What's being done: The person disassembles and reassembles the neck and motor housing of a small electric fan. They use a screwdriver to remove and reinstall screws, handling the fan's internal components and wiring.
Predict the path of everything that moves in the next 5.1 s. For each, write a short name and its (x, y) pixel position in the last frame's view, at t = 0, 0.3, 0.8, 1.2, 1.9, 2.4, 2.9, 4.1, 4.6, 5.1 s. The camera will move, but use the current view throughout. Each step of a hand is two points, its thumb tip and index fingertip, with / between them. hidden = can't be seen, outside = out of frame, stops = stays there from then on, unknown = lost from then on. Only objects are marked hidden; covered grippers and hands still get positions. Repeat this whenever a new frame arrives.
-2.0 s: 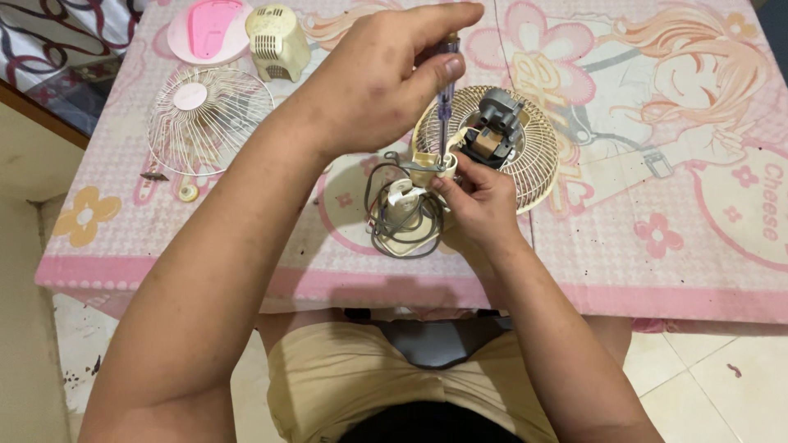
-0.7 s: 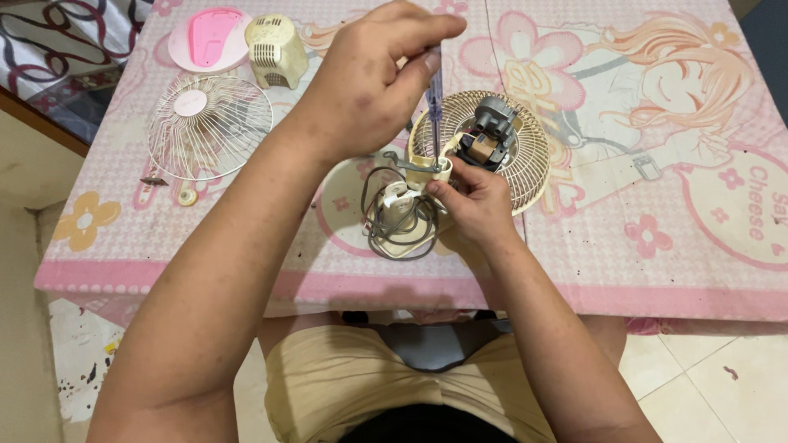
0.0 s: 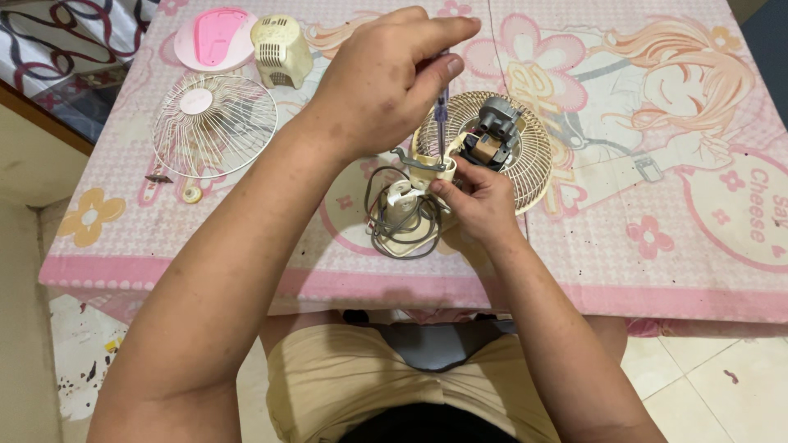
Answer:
clear blue-handled screwdriver: (441, 105) (442, 105) (440, 101) (433, 99) (425, 100) (430, 99) (386, 82) (439, 152) (435, 145) (431, 153)
left hand: (449, 66)/(465, 32) (455, 64)/(471, 23) (445, 68)/(461, 15) (436, 72)/(447, 22) (433, 64)/(437, 38) (443, 84)/(441, 52) (411, 63)/(408, 63) (451, 166)/(442, 158) (449, 166)/(434, 156) (446, 174)/(444, 161)
right hand: (434, 185)/(442, 158) (435, 185)/(441, 158) (434, 184)/(440, 157) (435, 184)/(441, 158) (436, 184)/(441, 157) (435, 185)/(440, 157) (434, 184)/(442, 157) (440, 184)/(439, 159) (456, 164)/(443, 165) (452, 168)/(443, 167)

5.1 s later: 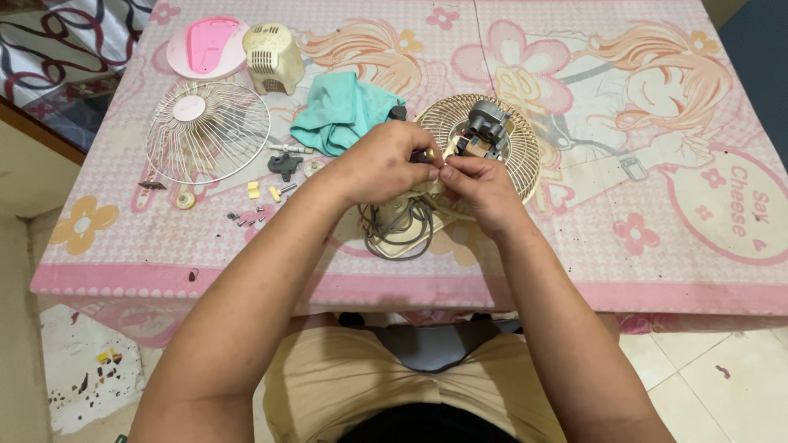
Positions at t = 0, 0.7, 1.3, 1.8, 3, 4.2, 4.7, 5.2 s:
clear blue-handled screwdriver: (422, 155) (421, 156) (420, 155) (424, 151) (403, 149) (346, 153) (411, 133) (359, 120)
gray oscillation link arm: (421, 153) (421, 153) (421, 153) (421, 153) (421, 153) (421, 153) (428, 151) (395, 135)
left hand: (437, 176)/(435, 163) (434, 176)/(433, 165) (447, 174)/(443, 161) (444, 167)/(431, 158) (427, 162)/(424, 159) (365, 164)/(366, 144) (423, 146)/(429, 135) (384, 134)/(385, 123)

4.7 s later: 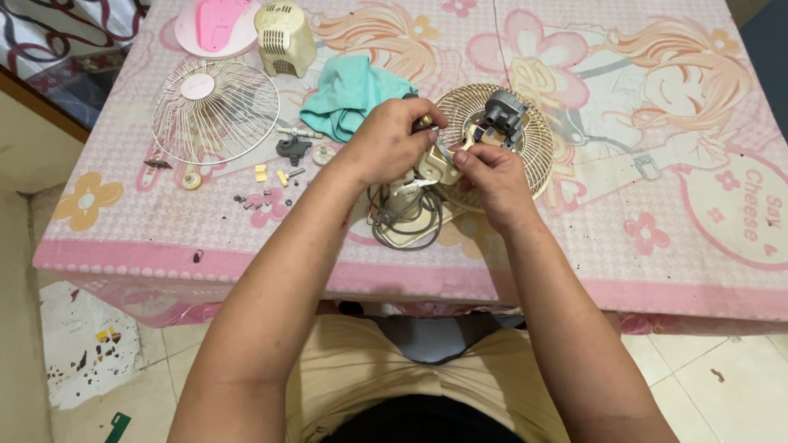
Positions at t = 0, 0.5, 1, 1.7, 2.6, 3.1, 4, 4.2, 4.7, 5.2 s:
clear blue-handled screwdriver: (421, 123) (369, 108) (220, 166) (234, 170) (337, 180) (353, 167) (358, 174) (359, 172) (368, 170) (368, 170)
gray oscillation link arm: (441, 143) (408, 126) (284, 114) stops
left hand: (433, 137)/(439, 126) (394, 123)/(395, 112) (275, 119)/(268, 110) (283, 121)/(275, 108) (382, 199)/(375, 173) (347, 193)/(354, 181) (352, 199)/(359, 191) (352, 193)/(357, 188) (410, 244)/(376, 180) (423, 226)/(395, 189)
right hand: (460, 154)/(457, 165) (456, 168)/(451, 152) (452, 176)/(452, 153) (450, 178)/(448, 154) (449, 204)/(462, 176) (451, 202)/(468, 177) (445, 207)/(467, 184) (448, 208)/(467, 183) (478, 213)/(536, 171) (466, 210)/(517, 156)

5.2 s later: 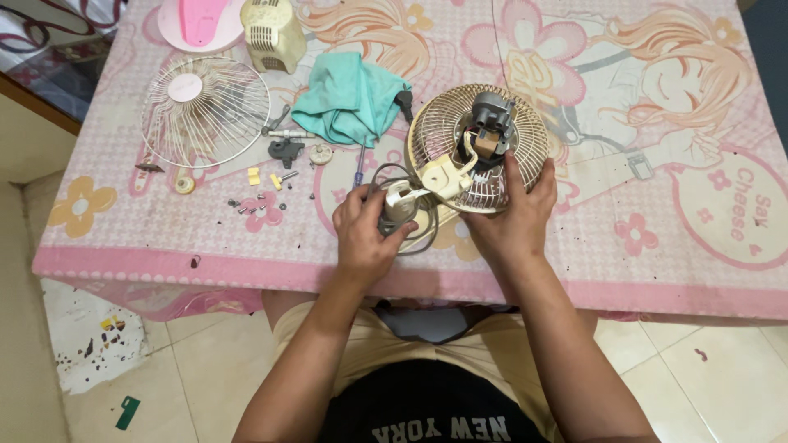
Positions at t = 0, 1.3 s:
small cream fan body with motor and cord: (465, 160) (473, 144)
left hand: (415, 227)/(387, 190) (411, 141)/(388, 100)
right hand: (458, 209)/(509, 154) (507, 163)/(568, 127)

